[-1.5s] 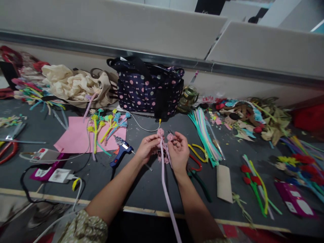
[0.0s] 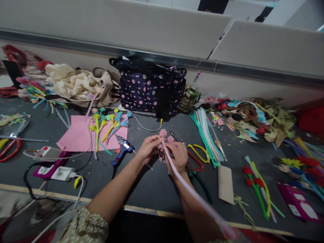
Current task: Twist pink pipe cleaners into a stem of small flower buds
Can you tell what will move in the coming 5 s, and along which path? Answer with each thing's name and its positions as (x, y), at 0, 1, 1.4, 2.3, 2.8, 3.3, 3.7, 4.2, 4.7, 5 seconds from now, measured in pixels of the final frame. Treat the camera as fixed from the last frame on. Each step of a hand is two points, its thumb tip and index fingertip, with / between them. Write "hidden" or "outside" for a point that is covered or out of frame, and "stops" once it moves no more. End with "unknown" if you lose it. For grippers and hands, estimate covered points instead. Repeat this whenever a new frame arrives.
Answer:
left hand: (165, 139)/(164, 141) (167, 147)/(167, 144) (167, 144)/(167, 144) stops
right hand: (166, 148)/(164, 145) (168, 148)/(166, 145) (168, 147)/(166, 145) (170, 146)/(169, 145) (172, 142)/(170, 140) (173, 142)/(172, 140) (175, 140)/(173, 139) stops

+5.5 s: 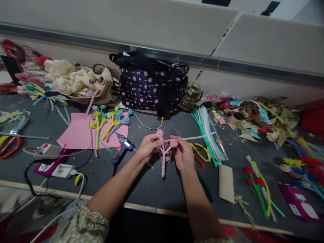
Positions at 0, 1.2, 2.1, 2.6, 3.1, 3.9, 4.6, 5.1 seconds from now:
right hand: (178, 138)/(172, 137) (179, 138)/(172, 137) (172, 140)/(171, 140) (171, 142)/(169, 142) stops

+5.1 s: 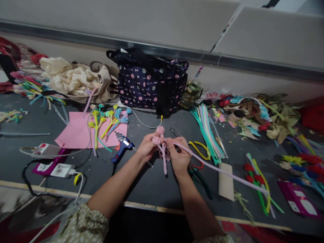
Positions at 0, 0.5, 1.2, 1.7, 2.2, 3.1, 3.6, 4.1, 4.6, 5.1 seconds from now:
pink pipe cleaner stem with flower buds: (162, 142) (167, 142) (162, 141) (161, 141) (161, 141) (163, 139) (166, 138) (164, 137) (163, 140) (164, 140)
left hand: (165, 140)/(161, 143) (166, 149)/(169, 137) (165, 138)/(164, 137) (165, 137)/(163, 137) (164, 138)/(162, 139) (165, 138)/(164, 131) (164, 140)/(164, 137) (165, 137)/(165, 139) stops
right hand: (169, 142)/(167, 140) (173, 141)/(172, 139) (169, 143)/(168, 141) (172, 140)/(170, 141) (172, 140)/(170, 140) (173, 137)/(173, 139) (176, 138)/(175, 140) (170, 142)/(168, 143) (172, 140)/(171, 140) (172, 139)/(172, 140)

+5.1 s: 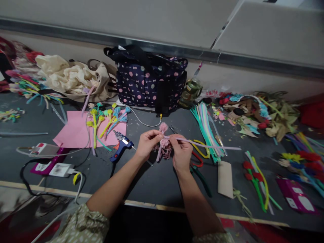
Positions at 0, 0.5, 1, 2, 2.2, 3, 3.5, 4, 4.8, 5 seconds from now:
left hand: (164, 136)/(162, 137) (164, 136)/(161, 139) (164, 137)/(162, 139) (164, 137)/(160, 139) (164, 138)/(161, 140) (165, 139)/(162, 137) (165, 140)/(163, 137) (158, 130)/(160, 134) (168, 141)/(163, 138) (167, 139)/(162, 137)

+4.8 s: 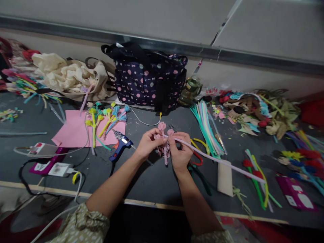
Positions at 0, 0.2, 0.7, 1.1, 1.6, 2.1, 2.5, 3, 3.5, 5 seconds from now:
pink pipe cleaner stem with flower buds: (165, 139) (163, 138) (160, 134) (165, 132) (159, 128) (154, 125) (153, 127) (153, 127) (162, 132) (163, 142)
left hand: (167, 140)/(162, 137) (166, 138)/(161, 136) (161, 133)/(156, 131) (166, 137)/(165, 135) (159, 130)/(158, 130) (155, 128)/(154, 129) (153, 128)/(152, 128) (156, 126)/(153, 125) (163, 135)/(160, 127) (163, 137)/(161, 139)
right hand: (171, 138)/(171, 139) (170, 139)/(170, 139) (162, 139)/(162, 137) (167, 136)/(168, 137) (164, 137)/(164, 136) (156, 140)/(157, 140) (154, 145)/(154, 145) (154, 143)/(155, 142) (167, 140)/(168, 136) (170, 140)/(166, 140)

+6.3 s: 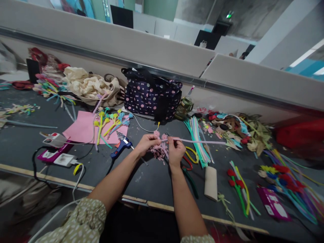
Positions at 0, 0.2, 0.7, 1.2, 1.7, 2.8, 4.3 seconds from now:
right hand: (170, 138)/(168, 140) (170, 137)/(169, 140) (171, 137)/(169, 134) (169, 137)/(165, 137) (171, 136)/(166, 136) (161, 140)/(161, 139) (162, 141)/(160, 139)

